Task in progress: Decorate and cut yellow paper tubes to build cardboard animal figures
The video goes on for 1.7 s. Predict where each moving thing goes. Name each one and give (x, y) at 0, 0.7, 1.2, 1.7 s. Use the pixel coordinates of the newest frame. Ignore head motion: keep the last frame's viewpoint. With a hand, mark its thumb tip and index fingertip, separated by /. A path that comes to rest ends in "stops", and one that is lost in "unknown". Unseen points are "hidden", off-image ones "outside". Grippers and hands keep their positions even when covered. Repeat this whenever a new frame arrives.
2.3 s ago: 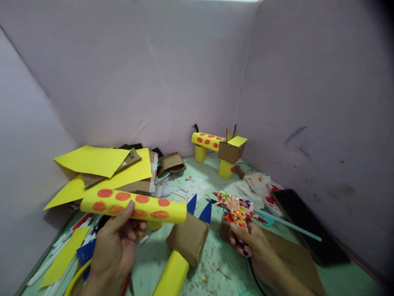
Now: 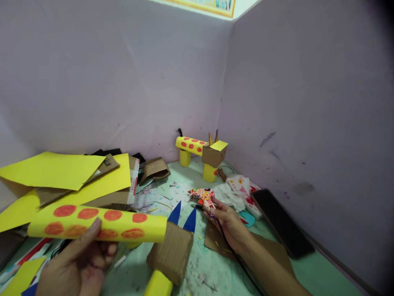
floral hot glue gun: (204, 197) (207, 196) (206, 203) (207, 205)
left hand: (105, 220)/(102, 220) (96, 221)/(93, 222) (100, 220)/(95, 223) (108, 221)/(102, 225)
right hand: (208, 208)/(210, 196) (212, 211)/(212, 198) (208, 211)/(209, 205) (210, 218)/(211, 207)

